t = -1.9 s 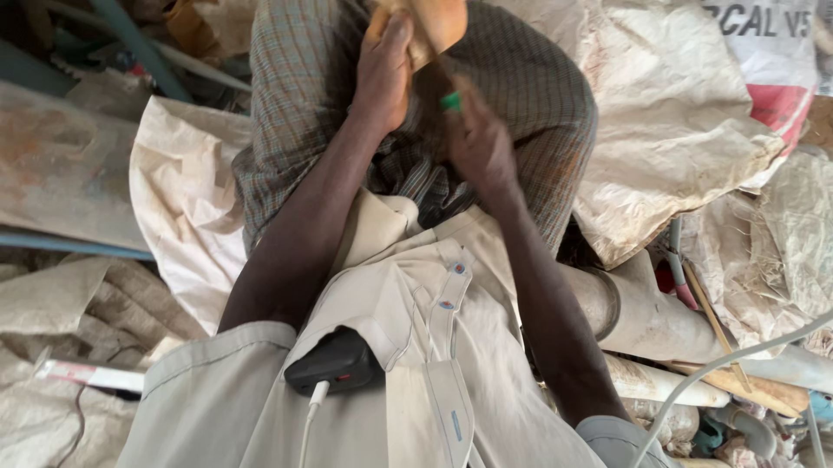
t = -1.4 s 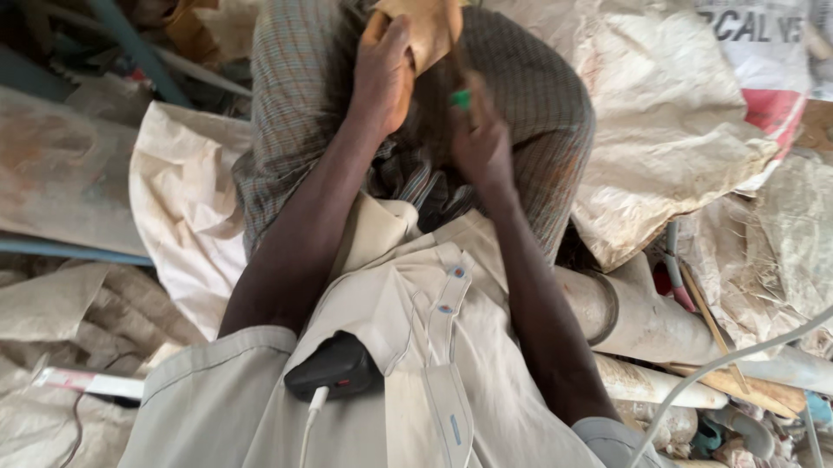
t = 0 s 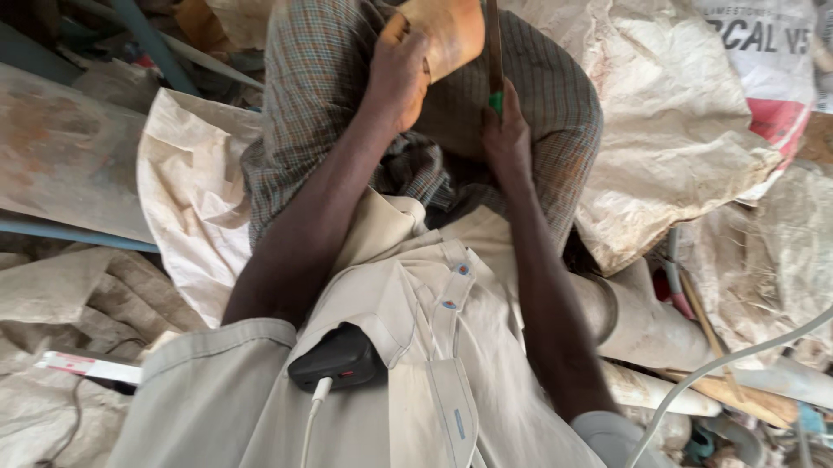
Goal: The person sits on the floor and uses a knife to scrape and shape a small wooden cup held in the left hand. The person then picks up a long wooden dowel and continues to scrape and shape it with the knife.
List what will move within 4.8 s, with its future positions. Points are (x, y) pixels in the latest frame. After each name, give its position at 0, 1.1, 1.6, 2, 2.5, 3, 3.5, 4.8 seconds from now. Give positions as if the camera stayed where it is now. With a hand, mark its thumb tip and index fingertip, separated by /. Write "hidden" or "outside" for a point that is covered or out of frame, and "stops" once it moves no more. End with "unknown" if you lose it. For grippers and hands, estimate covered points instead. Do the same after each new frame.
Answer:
tan cylindrical cup: (445, 34) (435, 25) (422, 23) (430, 19) (417, 21) (417, 20) (451, 69) (430, 46)
green-handled knife: (495, 72) (444, 88) (444, 86) (457, 84) (427, 95) (434, 98) (507, 71) (464, 85)
left hand: (416, 40)/(412, 9) (414, 16)/(422, 2) (406, 14)/outside (398, 12)/outside (384, 5)/outside (387, 5)/outside (433, 33)/(439, 34) (440, 43)/(434, 72)
right hand: (482, 102)/(492, 73) (451, 115)/(465, 85) (452, 121)/(467, 87) (445, 130)/(461, 97) (440, 135)/(448, 99) (436, 140)/(444, 105) (481, 104)/(496, 79) (457, 117)/(472, 87)

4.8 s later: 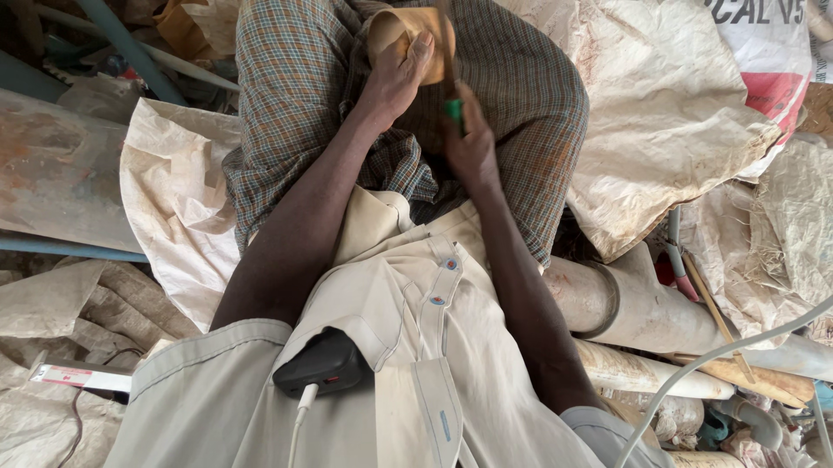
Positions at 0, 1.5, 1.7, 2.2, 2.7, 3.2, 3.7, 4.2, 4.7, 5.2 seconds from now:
tan cylindrical cup: (413, 42) (404, 26) (403, 31) (403, 28) (399, 32) (410, 26) (414, 48) (435, 81) (435, 78) (406, 48)
green-handled knife: (449, 78) (423, 91) (429, 88) (431, 92) (422, 98) (453, 79) (488, 63) (492, 69) (493, 70) (448, 84)
left hand: (422, 37)/(420, 68) (393, 15)/(382, 5) (396, 14)/(386, 7) (392, 19)/(387, 9) (378, 15)/(375, 9) (368, 10)/(370, 3) (398, 16)/(397, 15) (430, 44)/(429, 47) (434, 59)/(436, 71) (420, 44)/(424, 66)
right hand: (444, 111)/(457, 80) (429, 126)/(438, 90) (430, 126)/(439, 90) (433, 123)/(442, 94) (429, 125)/(438, 90) (437, 122)/(451, 88) (463, 104)/(488, 71) (469, 102)/(490, 66) (468, 105)/(487, 75) (439, 122)/(450, 86)

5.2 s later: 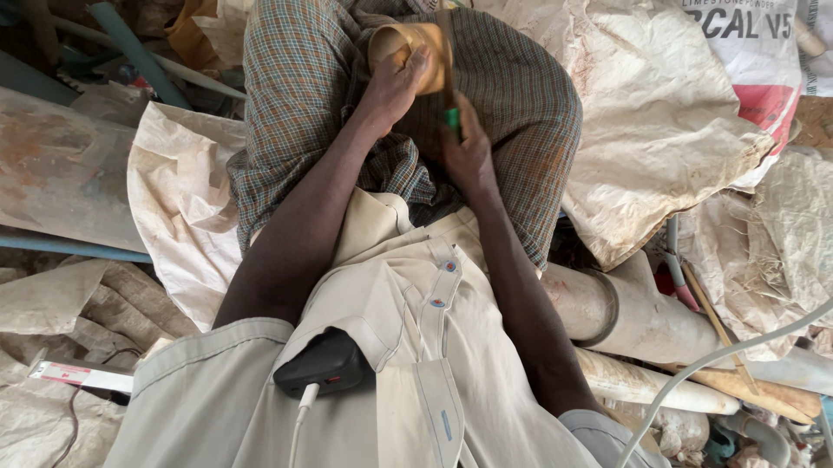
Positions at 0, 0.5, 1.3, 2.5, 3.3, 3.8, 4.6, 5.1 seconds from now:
tan cylindrical cup: (409, 55) (407, 37) (403, 43) (405, 35) (397, 37) (398, 32) (289, 48) (159, 87)
green-handled knife: (449, 88) (434, 90) (440, 100) (448, 87) (436, 100) (438, 97) (441, 93) (433, 88)
left hand: (422, 50)/(426, 72) (418, 47)/(415, 53) (417, 47)/(409, 31) (381, 20)/(375, 18) (365, 20)/(368, 17) (357, 17)/(369, 16) (234, 78)/(250, 38) (93, 153)/(90, 92)
right hand: (439, 124)/(451, 90) (440, 123)/(447, 95) (440, 130)/(454, 97) (434, 122)/(443, 98) (431, 127)/(433, 113) (432, 132)/(440, 108) (431, 127)/(432, 118) (423, 130)/(432, 106)

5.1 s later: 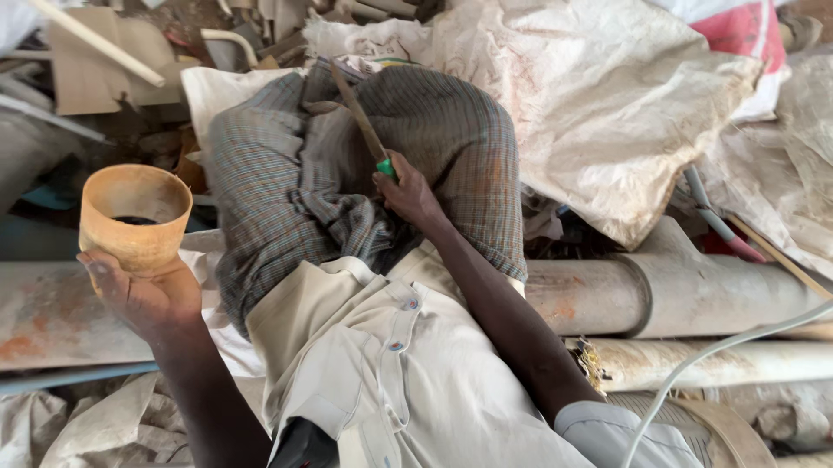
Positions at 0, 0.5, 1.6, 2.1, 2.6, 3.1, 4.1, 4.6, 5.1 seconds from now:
tan cylindrical cup: (135, 218) outside (72, 263) (83, 231) (139, 262) (171, 293) hidden hidden hidden
green-handled knife: (372, 142) (370, 133) (373, 134) (368, 132) (371, 157) (383, 162) (390, 137) (390, 142) (393, 125)
left hand: (91, 282)/(90, 238) outside (15, 313)/(21, 271) (37, 275)/(57, 258) (138, 287)/(112, 293) (175, 283)/(165, 267) (267, 143)/(250, 139) (274, 182)/(280, 176) (281, 177)/(278, 168)
right hand: (374, 179)/(378, 156) (377, 163)/(378, 145) (380, 162)/(379, 141) (377, 162)/(376, 141) (380, 180)/(384, 156) (391, 183)/(393, 158) (402, 165)/(403, 139) (400, 167)/(401, 139) (403, 156)/(407, 133)

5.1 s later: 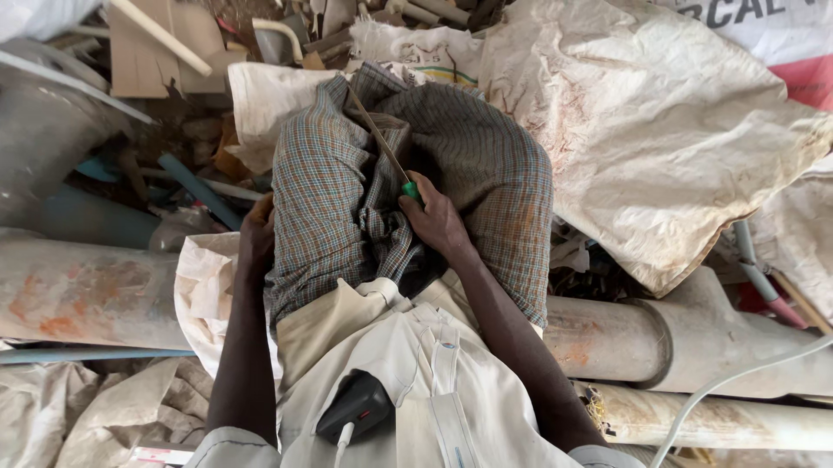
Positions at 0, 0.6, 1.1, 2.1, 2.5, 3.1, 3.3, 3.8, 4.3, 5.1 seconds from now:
green-handled knife: (394, 165) (405, 109) (442, 79) (441, 58) (480, 37) (482, 35) (466, 37) (449, 14) (384, 121) (396, 143)
long cream dowel: hidden hidden hidden hidden hidden (472, 43) (456, 47) (425, 14) (344, 69) (63, 357)
left hand: (281, 206)/(281, 194) (307, 59)/(308, 43) (408, 110)/(402, 89) (406, 91)/(402, 76) (402, 92)/(401, 79) (404, 90)/(400, 79) (411, 97)/(408, 89) (409, 86)/(405, 75) (350, 80)/(369, 82) unknown
right hand: (401, 200)/(409, 173) (401, 153)/(418, 129) (458, 105)/(466, 84) (456, 81)/(455, 63) (491, 53)/(488, 33) (483, 55)/(493, 51) (474, 59)/(483, 50) (461, 55)/(463, 56) (378, 183)/(382, 169) (402, 197)/(405, 181)

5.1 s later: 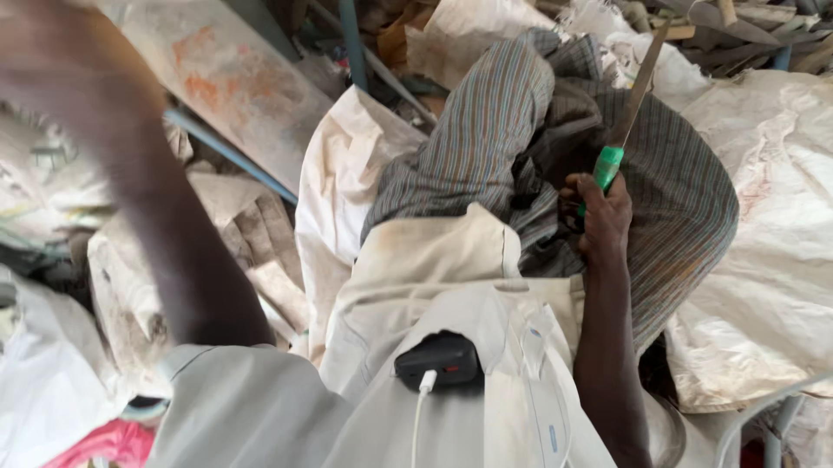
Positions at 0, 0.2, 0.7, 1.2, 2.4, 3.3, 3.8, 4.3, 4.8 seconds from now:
green-handled knife: (622, 127) (618, 146) (603, 146) (623, 149) (660, 151) (639, 171) (733, 154) (646, 170) (688, 177)
long cream dowel: (238, 95) (133, 111) (121, 37) (473, 39) (599, 147) (628, 119) (638, 120) (644, 123) (674, 126)
right hand: (587, 175)/(592, 164) (580, 180)/(586, 172) (573, 184)/(578, 176) (601, 196)/(597, 178) (635, 205)/(655, 177) (641, 199)/(657, 173) (698, 191)/(729, 168) (661, 202)/(673, 181) (696, 201)/(702, 180)

